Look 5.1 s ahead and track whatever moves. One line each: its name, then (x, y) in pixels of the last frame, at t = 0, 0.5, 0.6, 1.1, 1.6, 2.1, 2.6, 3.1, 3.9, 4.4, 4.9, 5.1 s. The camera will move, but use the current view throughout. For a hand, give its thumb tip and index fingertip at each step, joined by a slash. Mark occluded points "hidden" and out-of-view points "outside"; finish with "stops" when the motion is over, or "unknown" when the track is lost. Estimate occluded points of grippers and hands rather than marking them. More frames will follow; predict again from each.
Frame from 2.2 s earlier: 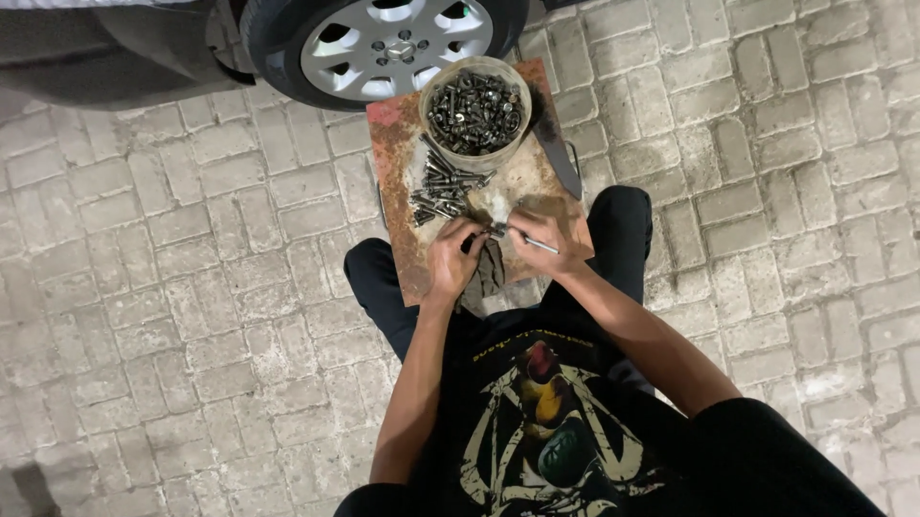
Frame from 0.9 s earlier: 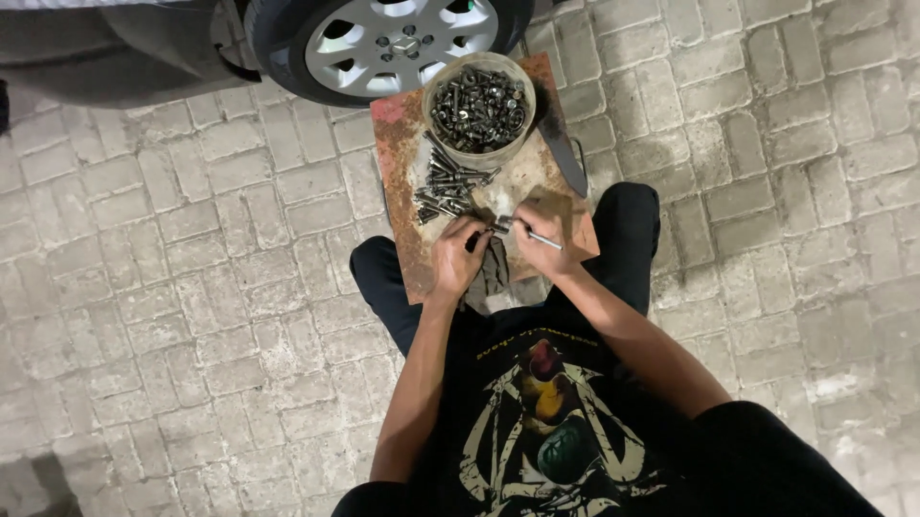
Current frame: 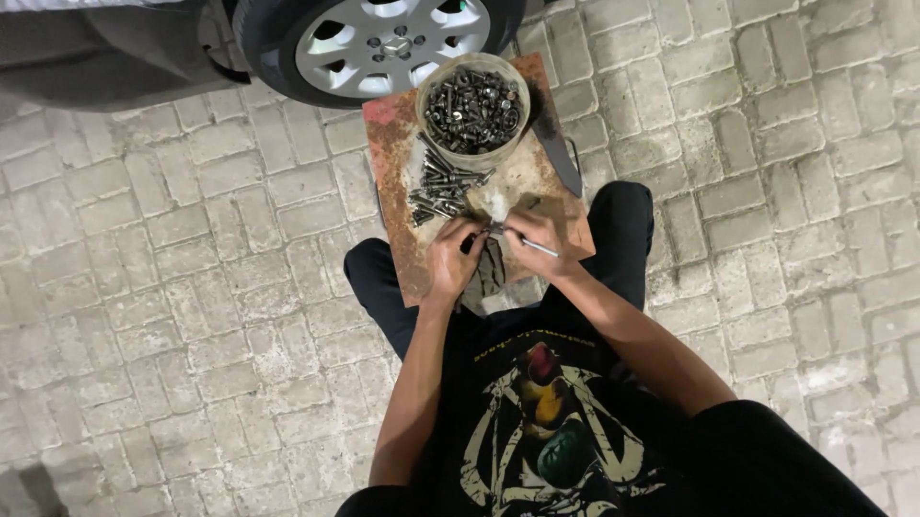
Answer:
small silver-handled brush: (523, 241) (525, 239) (522, 237) (521, 238) (519, 237) (544, 226) (539, 223) (540, 230) (535, 228) (524, 225) stops
right hand: (508, 221)/(512, 235) (511, 220)/(512, 235) (510, 219)/(509, 233) (508, 219)/(509, 232) (509, 221)/(505, 229) (536, 205)/(521, 214) (525, 203)/(513, 213) (529, 214)/(514, 219) (522, 211)/(507, 216) (511, 216)/(506, 225) stops

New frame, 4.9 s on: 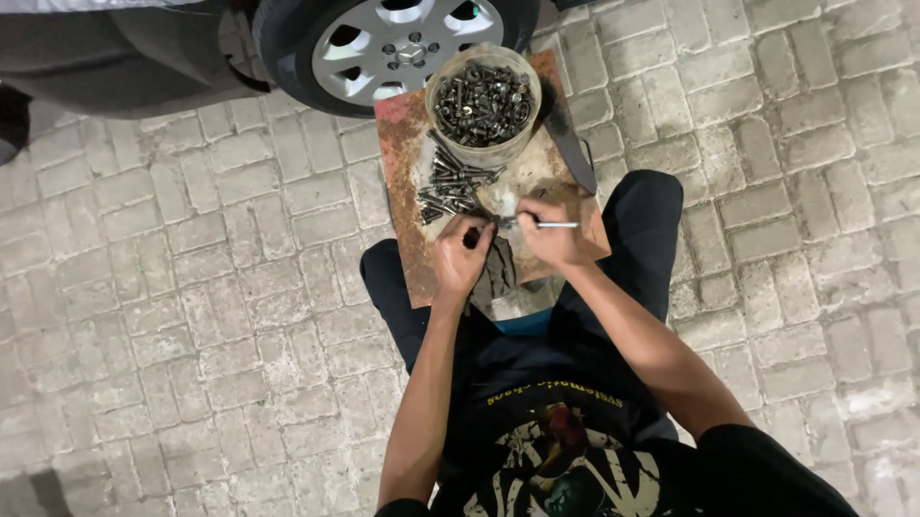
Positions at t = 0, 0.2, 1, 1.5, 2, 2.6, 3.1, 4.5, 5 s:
small silver-handled brush: (538, 224) (532, 226) (541, 222) (540, 223) (541, 226) (542, 221) (545, 220) (557, 214) (545, 216)

